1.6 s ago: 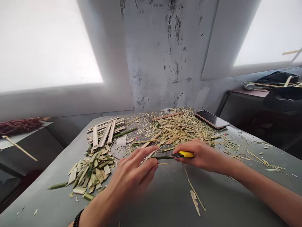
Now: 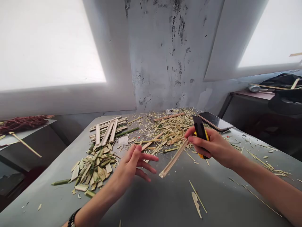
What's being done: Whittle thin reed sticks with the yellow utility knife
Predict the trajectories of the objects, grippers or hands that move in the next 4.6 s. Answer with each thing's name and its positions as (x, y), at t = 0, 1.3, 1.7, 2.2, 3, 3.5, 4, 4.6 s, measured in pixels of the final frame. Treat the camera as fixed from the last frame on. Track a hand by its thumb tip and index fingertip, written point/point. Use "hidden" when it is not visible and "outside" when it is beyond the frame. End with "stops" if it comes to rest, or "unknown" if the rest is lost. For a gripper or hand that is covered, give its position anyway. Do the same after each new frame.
yellow and black utility knife: (201, 136) (181, 160) (187, 146) (180, 158) (182, 147) (177, 161) (173, 157) (183, 140)
long split reed strip, green on one side: (175, 158) hidden hidden hidden (159, 189) stops
short pointed reed piece: hidden (162, 164) (151, 157) (158, 163) (154, 156) (154, 159) (154, 158) (153, 153)
left hand: (143, 144)/(142, 156) (168, 169)/(166, 176) (155, 155)/(159, 160) (161, 165)/(168, 174) (153, 160)/(156, 168) (157, 163)/(160, 174) (159, 160)/(160, 174) (158, 158)/(160, 168)
right hand: (188, 138)/(186, 138) (170, 164)/(173, 164) (177, 149)/(174, 141) (175, 166)/(174, 155) (177, 152)/(173, 142) (175, 168)/(176, 161) (170, 164)/(179, 161) (182, 146)/(189, 143)

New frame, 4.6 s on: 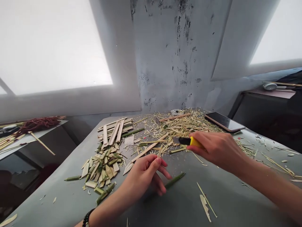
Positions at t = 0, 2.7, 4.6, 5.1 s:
yellow and black utility knife: (190, 141) (213, 51) (193, 90) (181, 85)
short pointed reed piece: (159, 153) (169, 88) (170, 77) (181, 92)
left hand: (165, 158)/(166, 169) (171, 97)/(177, 107) (170, 86)/(169, 107) (186, 106)/(185, 125)
right hand: (189, 147)/(196, 144) (212, 55)/(202, 75) (200, 75)/(213, 94) (199, 76)/(198, 94)

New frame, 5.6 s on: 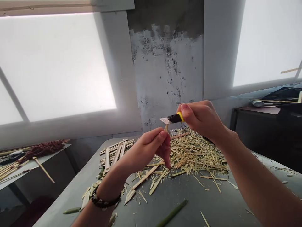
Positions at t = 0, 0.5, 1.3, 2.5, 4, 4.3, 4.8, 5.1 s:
yellow and black utility knife: (178, 117) (174, 118) (191, 112) hidden (173, 120) (171, 120) (170, 120) (183, 102)
short pointed reed piece: (166, 128) (159, 120) (170, 126) (162, 123) (153, 121) (151, 119) (151, 118) (156, 122)
left hand: (167, 132)/(167, 146) (164, 127)/(162, 141) (167, 130)/(173, 139) (160, 123)/(165, 135) (163, 126)/(158, 128) (155, 121)/(156, 124) (154, 122)/(154, 125) (159, 124)/(160, 129)
right hand: (181, 106)/(191, 122) (177, 110)/(186, 123) (192, 97)/(198, 118) unknown

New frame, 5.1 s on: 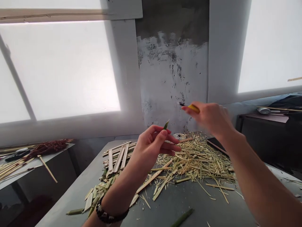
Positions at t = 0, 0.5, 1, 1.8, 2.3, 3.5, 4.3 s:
yellow and black utility knife: (191, 108) (180, 125) (177, 116) (181, 124) (174, 116) (181, 122) (191, 107)
short pointed reed piece: (166, 126) (161, 121) (157, 123) (161, 121) (155, 122) (160, 121) (172, 129)
left hand: (169, 128)/(169, 134) (166, 126)/(165, 130) (165, 127)/(164, 132) (166, 129)/(165, 133) (163, 127)/(163, 132) (164, 124)/(165, 127) (174, 134)/(172, 136)
right hand: (183, 111)/(193, 116) (175, 128)/(189, 133) (175, 116)/(186, 120) (173, 128)/(186, 133) (172, 117)/(183, 122) (173, 125)/(184, 128) (187, 106)/(193, 118)

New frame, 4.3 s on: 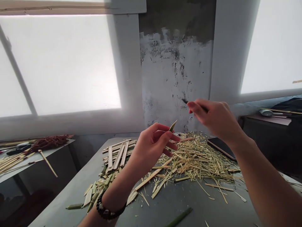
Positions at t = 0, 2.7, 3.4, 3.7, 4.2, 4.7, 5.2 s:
yellow and black utility knife: (193, 105) (234, 150) (183, 172) (186, 174) (181, 178) (195, 156) (179, 179)
short pointed reed piece: (172, 127) hidden (169, 181) (166, 174) (165, 178) (169, 180) (162, 177)
left hand: (175, 132)/(172, 134) (168, 193)/(172, 194) (171, 185)/(171, 191) (166, 177)/(166, 185) (170, 181)/(170, 188) (170, 184)/(171, 188) (164, 178)/(164, 181)
right hand: (189, 104)/(194, 117) (218, 151)/(219, 152) (178, 176)/(177, 179) (178, 181)/(181, 174) (176, 183)/(180, 180) (187, 158)/(191, 157) (173, 188)/(174, 180)

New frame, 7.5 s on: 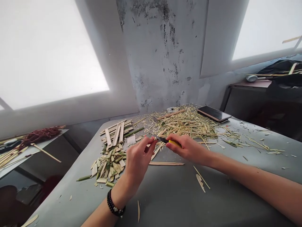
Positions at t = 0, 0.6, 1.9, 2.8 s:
yellow and black utility knife: (171, 143) (179, 125) (172, 142) (169, 136)
left hand: (156, 144)/(154, 147) (157, 143)/(157, 142) (160, 141)/(159, 143) (161, 138)/(156, 143)
right hand: (165, 146)/(167, 146) (173, 127)/(178, 131) (168, 148)/(165, 141) (166, 140)/(175, 136)

